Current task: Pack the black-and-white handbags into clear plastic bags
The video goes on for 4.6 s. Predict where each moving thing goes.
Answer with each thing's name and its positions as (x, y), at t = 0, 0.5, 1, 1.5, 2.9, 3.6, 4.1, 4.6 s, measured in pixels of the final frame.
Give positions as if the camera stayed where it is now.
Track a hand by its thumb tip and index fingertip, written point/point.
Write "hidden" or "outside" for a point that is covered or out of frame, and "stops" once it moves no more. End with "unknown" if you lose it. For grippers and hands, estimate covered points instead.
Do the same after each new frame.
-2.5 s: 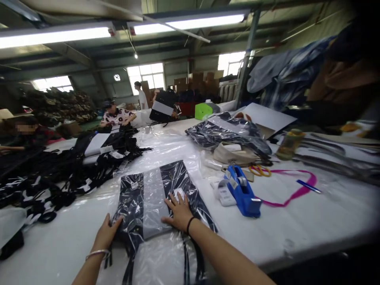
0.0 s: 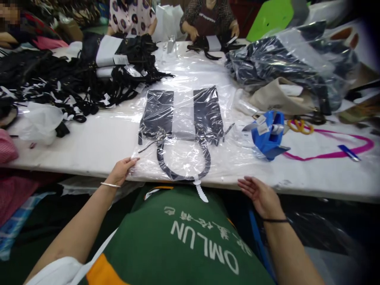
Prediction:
clear plastic bag: (184, 131) (183, 136) (180, 136) (181, 129) (182, 135) (181, 137) (182, 137) (173, 135)
left hand: (139, 160)/(139, 160) (136, 168)/(132, 158) (122, 170)/(122, 161) (129, 174)/(126, 162) (123, 184)/(126, 173) (126, 183)/(129, 175) (183, 171)/(189, 161) (183, 187)/(190, 185)
right hand: (248, 176)/(243, 178) (244, 165)/(241, 169) (183, 183)/(179, 176) (194, 159)/(190, 153) (149, 144)/(145, 140) (228, 186)/(224, 172) (247, 184)/(249, 195) (187, 133)/(182, 139)

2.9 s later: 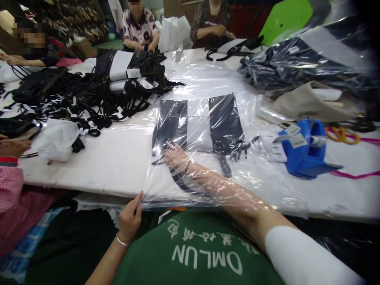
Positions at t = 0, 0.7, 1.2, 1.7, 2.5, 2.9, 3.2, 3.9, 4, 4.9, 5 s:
black-and-white handbag: (198, 125) (200, 128) (201, 130) (200, 130) (211, 129) stops
clear plastic bag: (201, 149) (200, 151) (205, 153) (193, 150) (197, 142) (198, 141) (199, 139) (199, 141) (200, 140) (193, 141) (192, 142)
left hand: (140, 205)/(142, 193) (142, 203)/(145, 193) (209, 194)/(215, 182) (209, 211)/(216, 208) (169, 173)/(166, 162) (203, 151)/(202, 150) (200, 151)/(198, 150) (203, 149)/(194, 152) stops
right hand: (165, 158)/(160, 153) (263, 211)/(255, 193) (290, 211)/(293, 225) (209, 148)/(201, 153) (173, 167)/(181, 151) (191, 160)/(185, 158) (199, 161)/(187, 163) (192, 171)/(192, 172) (196, 189)/(197, 187) (348, 157)/(328, 159) (343, 157)/(324, 159)

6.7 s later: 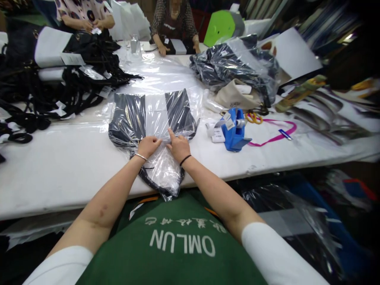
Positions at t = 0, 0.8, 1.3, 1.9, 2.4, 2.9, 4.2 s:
black-and-white handbag: (156, 119) (156, 119) (156, 119) (156, 119) (145, 121) (148, 144) (144, 145)
clear plastic bag: (158, 136) (158, 136) (158, 138) (133, 135) (131, 130) (130, 148) (127, 150)
left hand: (161, 140)/(157, 146) (161, 141)/(157, 147) (161, 142)/(157, 148) (129, 141)/(129, 140) (167, 143)/(166, 137) (151, 179)/(150, 159) (176, 159)/(179, 150)
right hand: (167, 145)/(169, 129) (168, 138)/(174, 134) (173, 149)/(172, 138) (242, 150)/(236, 146) (214, 155)/(210, 153) (194, 159)/(195, 148) (178, 158)/(178, 157)

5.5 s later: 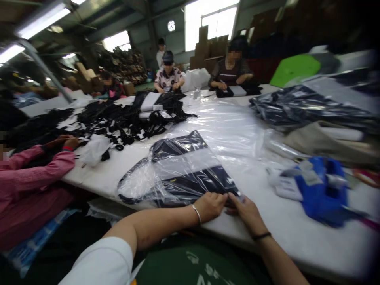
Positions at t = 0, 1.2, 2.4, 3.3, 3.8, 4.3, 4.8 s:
black-and-white handbag: (184, 165) (179, 167) (180, 168) (176, 175) (166, 177) (161, 170) (160, 169)
clear plastic bag: (175, 168) (170, 171) (170, 172) (168, 176) (169, 172) (164, 166) (163, 164)
left hand: (222, 205)/(226, 195) (217, 204)/(225, 196) (217, 197)/(222, 191) (191, 225)/(197, 224) (142, 187)/(150, 183) (167, 203)/(178, 199) (187, 211)/(197, 202)
right hand: (224, 195)/(229, 196) (352, 227)/(356, 235) (219, 193)/(223, 196) (205, 163)/(208, 163) (187, 212)/(181, 214) (200, 184)/(205, 194) (193, 192)/(193, 197)

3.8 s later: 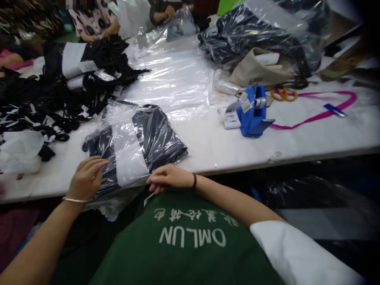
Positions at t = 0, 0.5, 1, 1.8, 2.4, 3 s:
black-and-white handbag: (128, 150) (121, 146) (117, 144) (120, 143) stops
clear plastic bag: (127, 144) (122, 140) (118, 138) (125, 125) (122, 138) (122, 137)
left hand: (104, 170)/(111, 162) (140, 173)/(149, 165) (159, 171)/(165, 160) (162, 170)/(170, 162) (161, 170)/(169, 161) (164, 169)/(168, 158)
right hand: (153, 173)/(151, 176) (165, 143)/(172, 151) (159, 154)/(161, 158) (271, 107)/(264, 114) (253, 133)/(256, 137) (167, 159)/(178, 159)

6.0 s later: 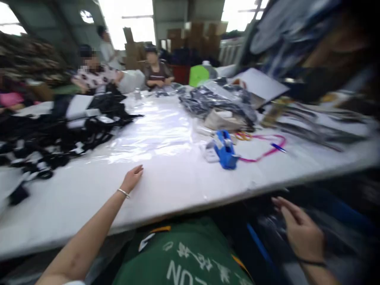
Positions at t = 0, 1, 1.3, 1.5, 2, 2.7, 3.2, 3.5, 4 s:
black-and-white handbag: (79, 107) (79, 107) (79, 107) (73, 107) (124, 163) (138, 173) (146, 175) (153, 178) (157, 178)
left hand: (143, 171)/(142, 166) (91, 141)/(90, 143) (78, 117)/(77, 121) (85, 99)/(82, 105) (170, 208)/(165, 213) (102, 193)/(97, 193) (106, 181)/(103, 179) (114, 178)/(112, 180) (126, 175)/(128, 176)

